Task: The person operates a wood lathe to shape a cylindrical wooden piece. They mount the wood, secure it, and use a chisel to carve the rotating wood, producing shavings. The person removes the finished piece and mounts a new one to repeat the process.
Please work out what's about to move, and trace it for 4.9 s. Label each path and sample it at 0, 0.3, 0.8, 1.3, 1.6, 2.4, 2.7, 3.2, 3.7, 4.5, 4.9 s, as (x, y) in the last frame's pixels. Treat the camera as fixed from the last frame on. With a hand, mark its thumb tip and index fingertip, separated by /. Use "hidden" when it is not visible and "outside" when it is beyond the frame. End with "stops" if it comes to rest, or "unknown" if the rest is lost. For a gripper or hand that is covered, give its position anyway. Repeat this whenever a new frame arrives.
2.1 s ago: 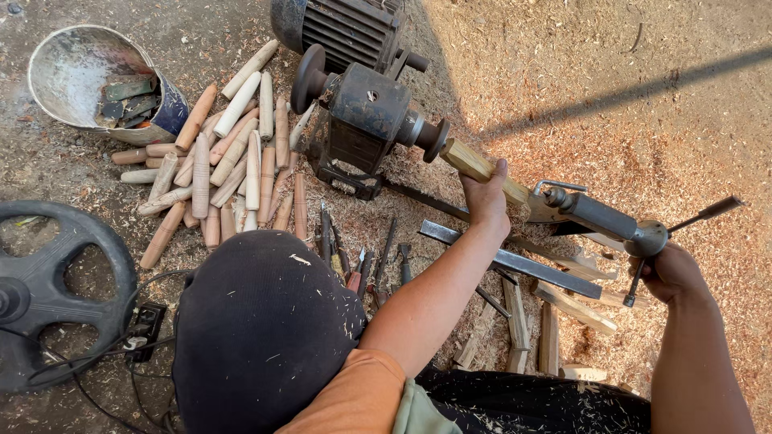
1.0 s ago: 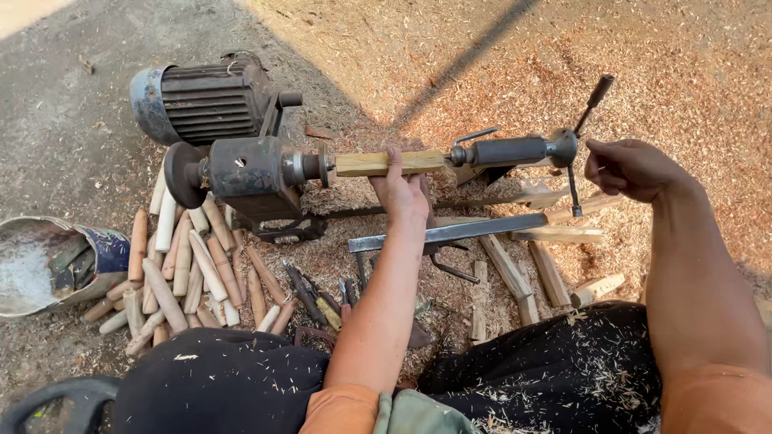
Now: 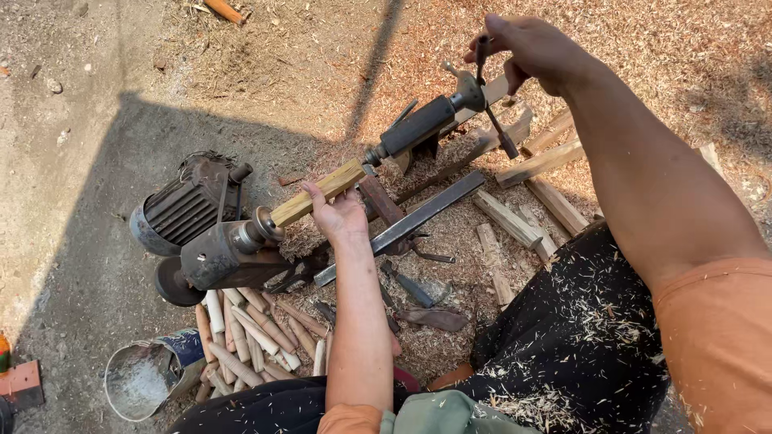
left hand: (304, 190)/(310, 182) (301, 193)/(308, 184) (297, 193)/(306, 185) (296, 195)/(306, 186) (294, 193)/(305, 184) (309, 185)/(318, 179) (348, 200)/(360, 197) (447, 109)/(445, 96) (456, 109)/(448, 97) (455, 108)/(446, 97) (452, 104)/(449, 103)
right hand: (496, 22)/(482, 51) (497, 26)/(471, 29) (486, 54)/(474, 82) (492, 38)/(471, 39) (485, 50)/(478, 65) (500, 1)/outside (463, 42)/(442, 38) (496, 76)/(496, 73) (469, 77)/(464, 98) (443, 87)/(446, 114) (472, 42)/(483, 50)

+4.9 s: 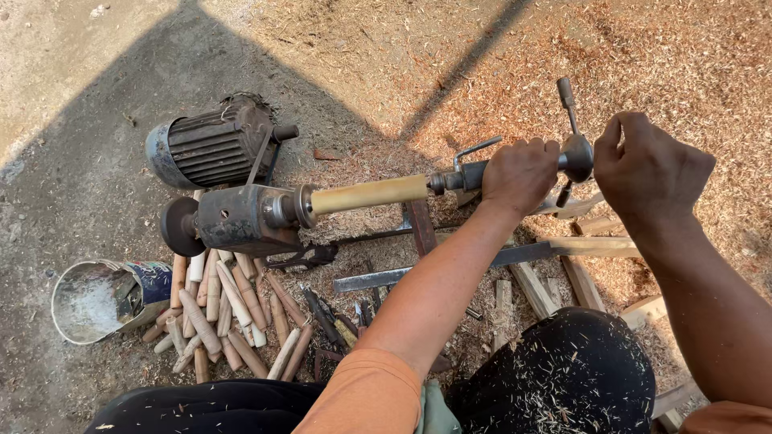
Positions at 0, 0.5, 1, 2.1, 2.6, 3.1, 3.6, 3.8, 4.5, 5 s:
three-spoked tailstock handwheel: (577, 158) (572, 158) (571, 158) (566, 154) (569, 155) (560, 153) (576, 150) (568, 155) (590, 158) (580, 163)
right hand: (610, 119)/(615, 130) (525, 134)/(519, 158) (602, 117)/(618, 150) (567, 67)/(574, 70) (565, 157)/(565, 191) (556, 64)/(572, 80) (567, 135)/(564, 144) (588, 159)/(570, 176) (507, 128)/(515, 131) (580, 121)/(578, 138)

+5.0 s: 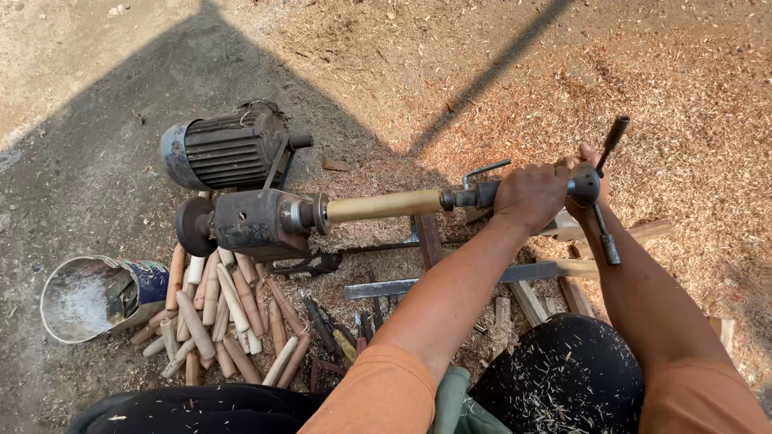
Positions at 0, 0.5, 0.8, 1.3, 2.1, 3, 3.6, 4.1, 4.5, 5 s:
three-spoked tailstock handwheel: (584, 184) (583, 178) (584, 173) (583, 179) (599, 201) stops
metal tool rest bar: (507, 274) (507, 274) (507, 274) (507, 274) (446, 287) (442, 225) (447, 230) (439, 235) stops
tool rest locking lever: (473, 320) (473, 320) (473, 320) (473, 320) hidden (438, 277) (445, 267) (451, 267) (458, 263) (458, 263)
left hand: (552, 187)/(553, 177) (552, 178)/(551, 173) (553, 176)/(554, 170) (555, 178)/(552, 175) (504, 300)/(492, 292) (437, 246)/(426, 250) (440, 252)/(424, 258) (390, 305)/(373, 287) (310, 294)/(315, 284) (277, 284)/(280, 273)
right hand: (583, 145)/(581, 162) (590, 179)/(582, 201) (596, 189)/(602, 191) (517, 115)/(532, 126) (535, 294)/(561, 304) (445, 275)/(453, 276) (436, 267)/(453, 269) (453, 271)/(470, 270) (361, 338)/(379, 333) (345, 316)/(359, 300)

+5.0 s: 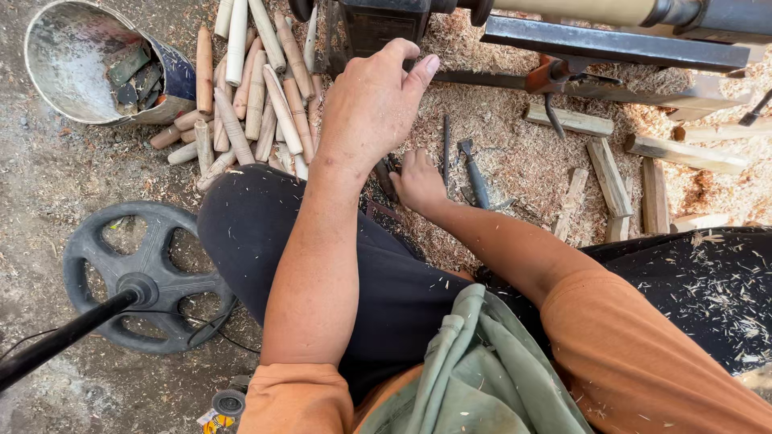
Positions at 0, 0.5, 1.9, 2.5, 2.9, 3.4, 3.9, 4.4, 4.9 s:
flat chisel with dark handle: hidden (445, 152) (596, 88) (548, 81) (506, 75) (516, 79) (580, 88) (596, 90) (583, 87)
left hand: (436, 58)/(416, 55) (463, 114)/(432, 138) (599, 65)/(598, 99) (551, 58)/(551, 94) (507, 53)/(513, 83) (512, 58)/(521, 90) (572, 67)/(578, 97) (593, 64)/(591, 99) (573, 62)/(576, 98)
right hand: (392, 174)/(410, 160) (434, 161)/(439, 155) (609, 92)/(592, 125) (564, 84)/(542, 117) (522, 75)/(502, 105) (534, 80)/(519, 114) (604, 89)/(588, 118) (623, 86)/(598, 121) (604, 85)/(585, 120)

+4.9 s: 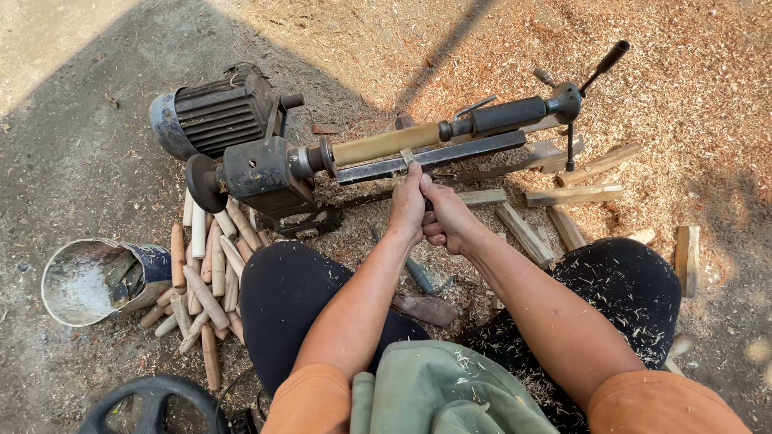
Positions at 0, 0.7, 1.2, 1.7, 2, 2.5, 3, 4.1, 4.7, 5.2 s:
flat chisel with dark handle: (417, 178) (425, 179) (428, 173) (432, 177) (429, 168) (435, 174) (439, 167) (435, 169) (403, 180) (375, 189)
left hand: (410, 164)/(423, 184) (419, 161)/(435, 179) (423, 160)/(438, 179) (427, 159)/(441, 177) (425, 157)/(439, 174) (430, 155)/(445, 174) (434, 154)/(448, 171) (429, 154)/(444, 172) (401, 163)/(411, 187) (374, 171)/(385, 195)
right hand: (423, 175)/(421, 200) (431, 172)/(430, 196) (434, 172)/(429, 193) (439, 170)/(436, 195) (438, 169)/(434, 191) (442, 171)/(439, 191) (447, 165)/(449, 191) (442, 163)/(444, 191) (410, 175)/(407, 203) (380, 188)/(376, 212)

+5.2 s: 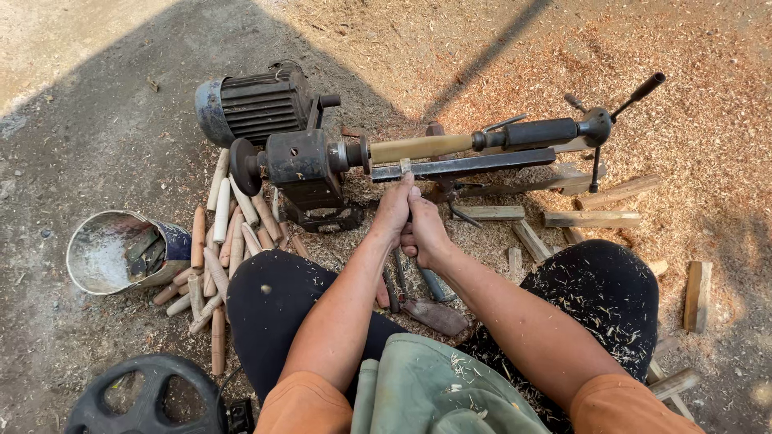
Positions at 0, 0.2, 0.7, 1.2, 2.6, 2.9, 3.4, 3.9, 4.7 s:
flat chisel with dark handle: (408, 188) (399, 186) (386, 187) (382, 189) (382, 188) (379, 188) (385, 189) (382, 187) (417, 182)
left hand: (408, 171)/(414, 196) (397, 174)/(406, 195) (386, 171)/(394, 190) (385, 169)/(393, 189) (383, 170)/(395, 195) (381, 169)/(396, 195) (386, 168)/(393, 186) (381, 165)/(390, 183) (416, 165)/(424, 190)
right hand: (415, 186)/(408, 209) (405, 185)/(396, 208) (391, 184)/(380, 206) (387, 182)/(374, 206) (385, 181)/(371, 206) (385, 181)/(370, 205) (389, 181)/(378, 204) (384, 179)/(374, 204) (421, 180)/(413, 206)

